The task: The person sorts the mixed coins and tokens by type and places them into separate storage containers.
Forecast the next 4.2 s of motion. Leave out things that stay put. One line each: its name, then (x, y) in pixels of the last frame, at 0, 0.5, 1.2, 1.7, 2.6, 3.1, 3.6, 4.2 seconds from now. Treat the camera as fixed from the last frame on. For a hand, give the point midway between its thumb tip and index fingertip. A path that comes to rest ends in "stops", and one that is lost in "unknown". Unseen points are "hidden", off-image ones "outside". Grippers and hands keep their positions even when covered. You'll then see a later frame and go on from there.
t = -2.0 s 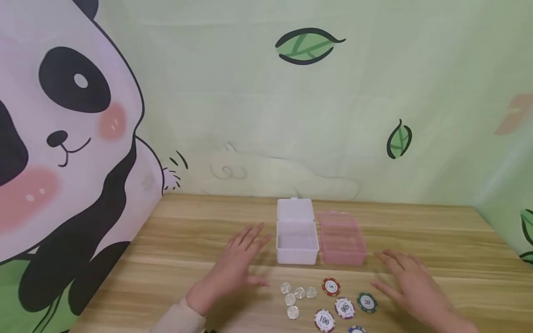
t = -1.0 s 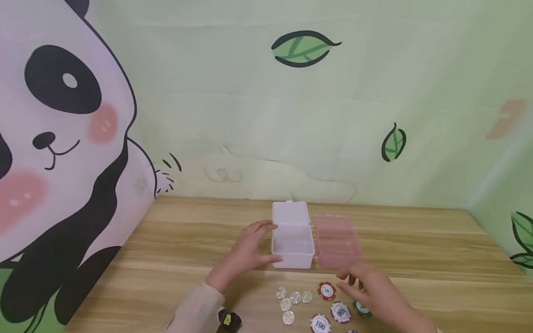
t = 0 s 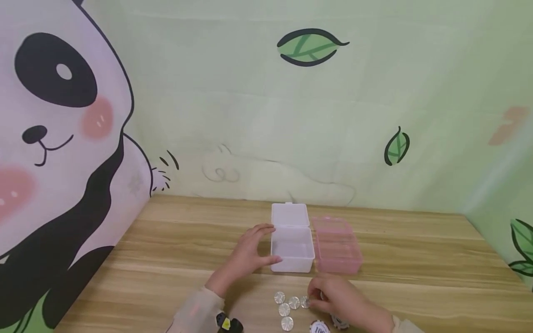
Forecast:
silver coin: (305, 302) (304, 301) (303, 301) (303, 300) (306, 283) (305, 266) (293, 249) (282, 249)
right hand: (303, 290) (299, 292) (298, 292) (298, 291) (300, 272) (301, 256) (290, 242) (279, 242)

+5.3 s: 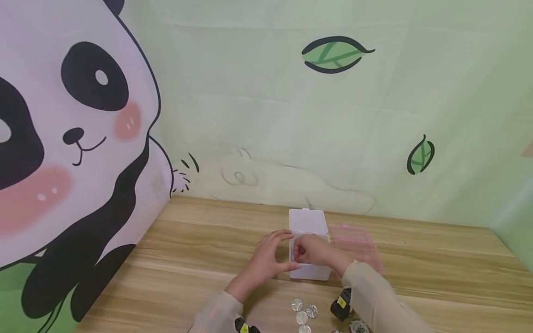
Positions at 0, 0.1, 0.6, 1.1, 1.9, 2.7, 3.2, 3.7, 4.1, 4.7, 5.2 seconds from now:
right hand: (292, 252) (292, 252) (293, 250) (294, 248) (305, 253) (307, 284) (306, 295) (304, 300) stops

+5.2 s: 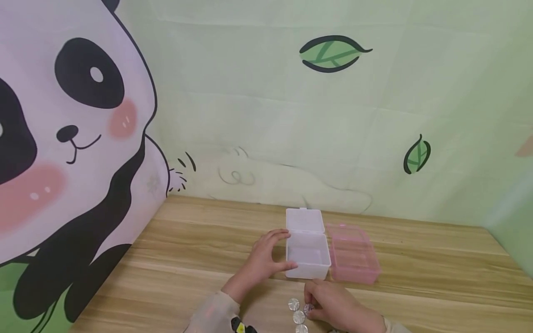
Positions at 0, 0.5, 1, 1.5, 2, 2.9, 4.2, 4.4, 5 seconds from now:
silver coin: (308, 309) (308, 308) (308, 307) (311, 299) (317, 283) (308, 254) hidden hidden hidden
right hand: (302, 299) (301, 298) (302, 294) (306, 285) (311, 272) (305, 246) (297, 250) stops

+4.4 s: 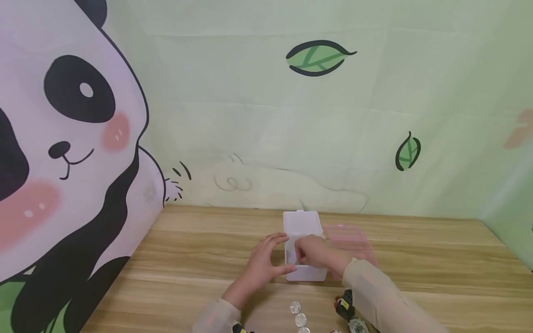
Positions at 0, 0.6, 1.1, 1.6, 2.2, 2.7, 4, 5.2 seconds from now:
right hand: (295, 252) (298, 251) (296, 251) (297, 250) (300, 244) (304, 256) (295, 291) (291, 297)

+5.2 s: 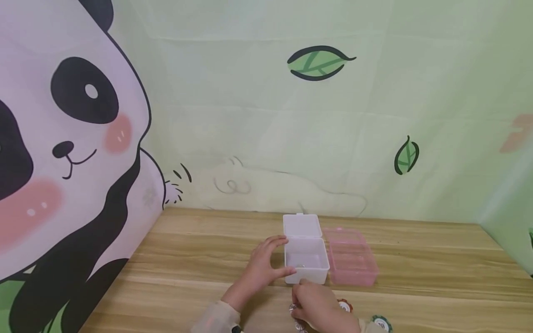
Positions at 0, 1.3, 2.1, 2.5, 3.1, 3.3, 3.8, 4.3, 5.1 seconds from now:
silver coin: (294, 310) (295, 309) (297, 308) (301, 291) (304, 270) (305, 262) (301, 257) (299, 259) hidden
right hand: (290, 299) (289, 296) (291, 291) (295, 277) (300, 259) (300, 253) (296, 247) (294, 248) (295, 255)

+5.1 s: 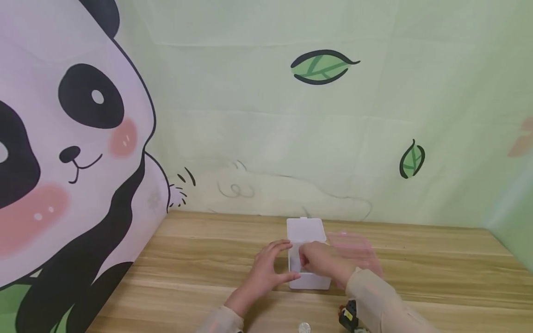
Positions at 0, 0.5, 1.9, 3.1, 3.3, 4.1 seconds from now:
right hand: (299, 259) (299, 257) (304, 257) (307, 270) (306, 279) (306, 302)

